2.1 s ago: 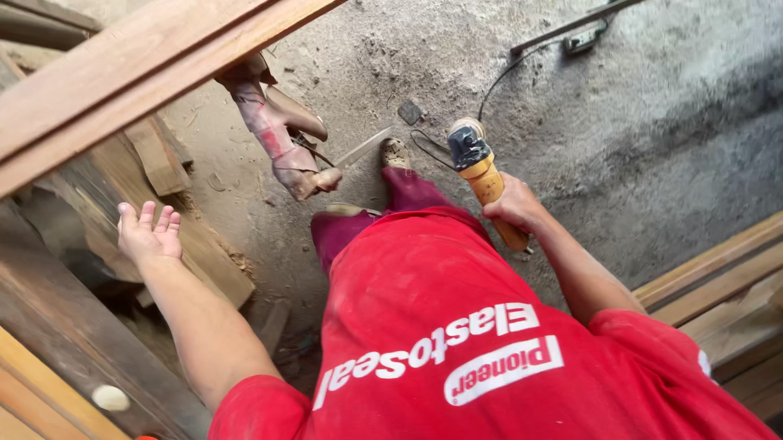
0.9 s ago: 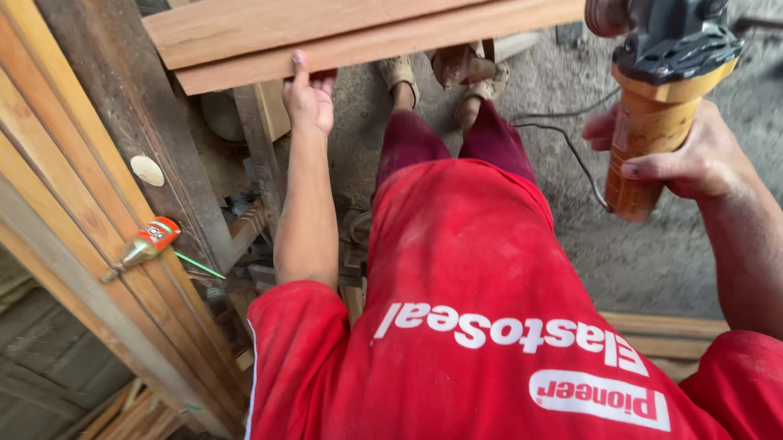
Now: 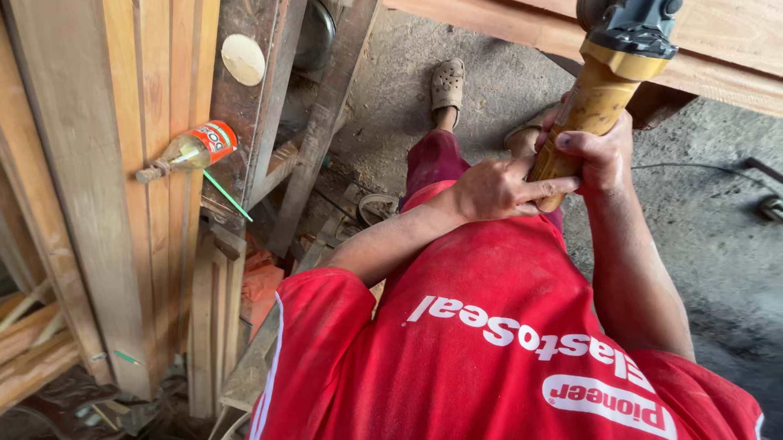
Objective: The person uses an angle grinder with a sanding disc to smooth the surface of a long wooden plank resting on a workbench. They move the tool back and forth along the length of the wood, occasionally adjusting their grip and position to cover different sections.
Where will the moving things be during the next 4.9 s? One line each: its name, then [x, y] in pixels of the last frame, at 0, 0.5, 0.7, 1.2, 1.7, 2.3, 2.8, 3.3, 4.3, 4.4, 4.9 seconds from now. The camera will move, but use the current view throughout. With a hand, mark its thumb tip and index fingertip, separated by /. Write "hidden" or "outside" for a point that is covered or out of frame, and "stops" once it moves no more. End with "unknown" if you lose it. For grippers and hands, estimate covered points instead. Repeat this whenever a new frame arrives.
yellow angle grinder: [606, 83] [458, 56] [381, 60] [375, 54] [341, 16] [332, 63] [372, 55] [329, 47] [453, 92] [478, 107] [591, 146]
left hand: [543, 212]/[577, 188] [448, 182]/[441, 139] [358, 95]/[369, 82] [363, 69]/[395, 77] [336, 42]/[364, 47] [332, 76]/[360, 78] [361, 76]/[389, 83] [318, 58]/[351, 72] [444, 111]/[455, 120] [474, 123]/[476, 139] [582, 161]/[568, 166]
right hand: [568, 140]/[568, 101] [444, 119]/[452, 81] [377, 117]/[382, 74] [367, 106]/[374, 72] [336, 78]/[350, 61] [326, 113]/[344, 83] [348, 102]/[364, 72] [317, 91]/[329, 61] [432, 135]/[446, 107] [456, 145]/[467, 121] [554, 175]/[564, 151]

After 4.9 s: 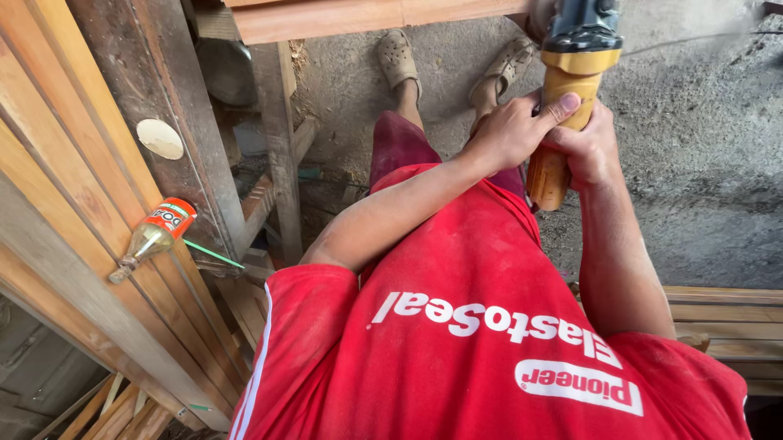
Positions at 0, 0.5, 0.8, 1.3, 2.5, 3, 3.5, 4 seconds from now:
yellow angle grinder: [571, 83] [465, 86] [534, 72] [440, 86] [475, 76] [571, 60] [487, 91] [663, 84]
left hand: [566, 104]/[555, 109] [462, 104]/[469, 107] [530, 88]/[532, 94] [439, 103]/[450, 102] [470, 93]/[476, 100] [567, 78]/[563, 82] [486, 112]/[496, 109] [661, 94]/[640, 105]
right hand: [542, 130]/[544, 100] [456, 134]/[465, 102] [516, 119]/[520, 89] [431, 131]/[436, 91] [463, 121]/[467, 86] [552, 108]/[554, 78] [482, 139]/[492, 101] [637, 121]/[642, 89]

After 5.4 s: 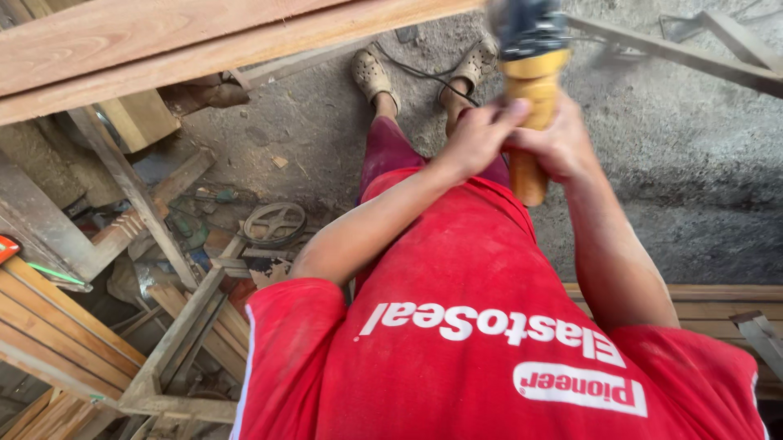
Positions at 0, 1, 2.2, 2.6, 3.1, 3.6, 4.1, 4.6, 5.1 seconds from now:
yellow angle grinder: [532, 86] [671, 58] [616, 63] [723, 53] [530, 117] [583, 74] [673, 40] [572, 71] [712, 48]
left hand: [522, 104]/[530, 106] [670, 67]/[647, 75] [610, 81]/[602, 85] [723, 54]/[688, 69] [478, 137]/[454, 141] [356, 15]/outside [364, 19]/outside [372, 13]/outside [373, 14]/outside
right hand: [507, 132]/[515, 91] [638, 98]/[646, 62] [600, 112]/[607, 67] [693, 85]/[696, 54] [518, 156]/[532, 121] [557, 111]/[567, 79] [639, 68]/[648, 46] [550, 106]/[563, 73] [676, 70]/[680, 46]

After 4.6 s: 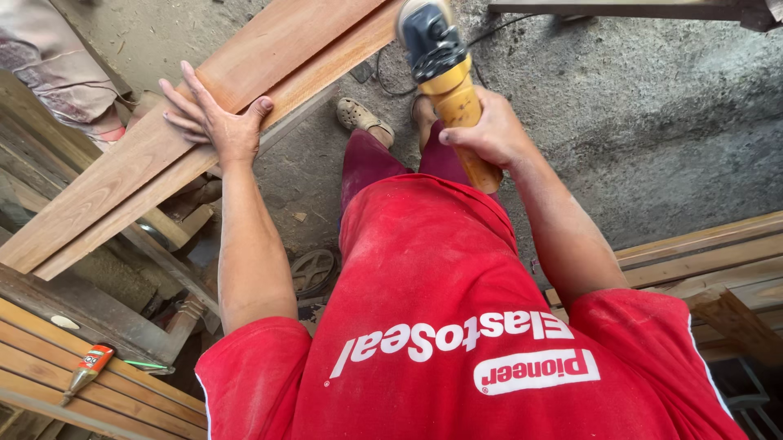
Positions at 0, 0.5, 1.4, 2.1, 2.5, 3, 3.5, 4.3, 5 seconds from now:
yellow angle grinder: [454, 98] [564, 40] [500, 70] [553, 42] [376, 143] [318, 178] [285, 203] [416, 101] [314, 172]
left hand: [281, 101]/[180, 64] [282, 102]/[182, 65] [280, 109]/[184, 69] [282, 116]/[204, 107] [370, 172]/[374, 153] [314, 194]/[334, 167] [289, 219]/[309, 196] [418, 111]/[435, 100] [316, 185]/[336, 160]
right hand: [445, 135]/[450, 100] [537, 71]/[541, 43] [492, 113]/[493, 81] [541, 84]/[533, 58] [384, 181]/[377, 153] [332, 207]/[324, 183] [301, 232]/[292, 209] [421, 136]/[412, 114] [328, 208]/[323, 177]

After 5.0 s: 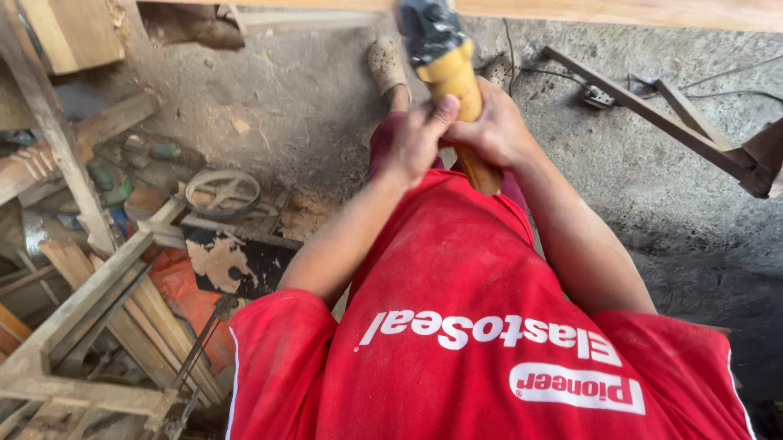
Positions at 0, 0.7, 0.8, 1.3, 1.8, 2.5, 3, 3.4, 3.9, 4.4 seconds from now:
yellow angle grinder: [451, 83] [653, 114] [640, 112] [531, 93] [590, 83] [526, 93] [475, 90] [555, 104] [532, 107] [659, 121]
left hand: [453, 96]/[466, 90] [659, 125]/[625, 130] [646, 125]/[614, 130] [532, 99]/[532, 96] [592, 93]/[574, 107] [528, 102]/[531, 94] [474, 99]/[482, 102] [556, 112]/[552, 115] [534, 115]/[534, 122] [654, 133]/[621, 141]
right hand: [444, 127]/[451, 95] [630, 143]/[632, 120] [617, 141]/[619, 116] [516, 120]/[521, 91] [565, 112]/[570, 87] [510, 124]/[514, 97] [467, 123]/[469, 96] [536, 130]/[541, 103] [521, 138]/[527, 109] [631, 140]/[636, 122]

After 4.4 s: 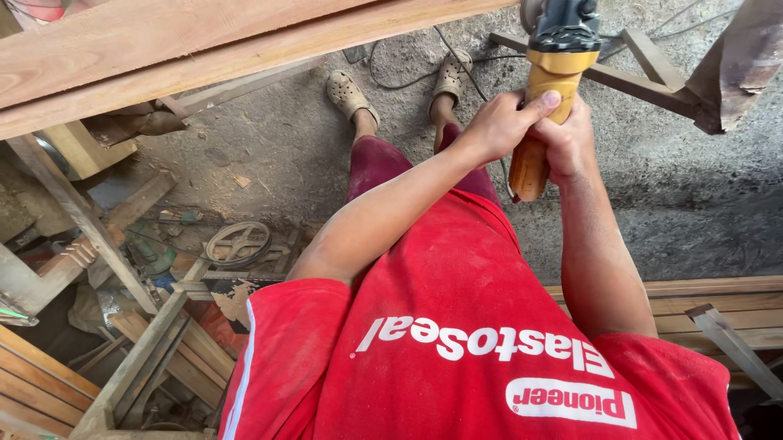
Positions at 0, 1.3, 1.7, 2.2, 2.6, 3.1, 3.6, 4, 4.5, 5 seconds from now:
yellow angle grinder: [554, 83] [553, 68] [670, 42] [668, 41] [599, 56] [737, 29] [679, 39] [765, 27] [679, 42] [664, 52]
left hand: [551, 98]/[536, 110] [346, 20]/outside [359, 21]/outside [357, 11]/outside [358, 9]/outside [357, 9]/outside [361, 9]/outside [358, 7]/outside [359, 1]/outside [356, 6]/outside
right hand: [526, 115]/[530, 93] [534, 103]/[540, 71] [639, 72]/[645, 49] [640, 73]/[642, 49] [582, 98]/[587, 68] [709, 64]/[708, 37] [654, 78]/[655, 49] [732, 54]/[733, 28] [654, 80]/[654, 49] [639, 88]/[641, 59]

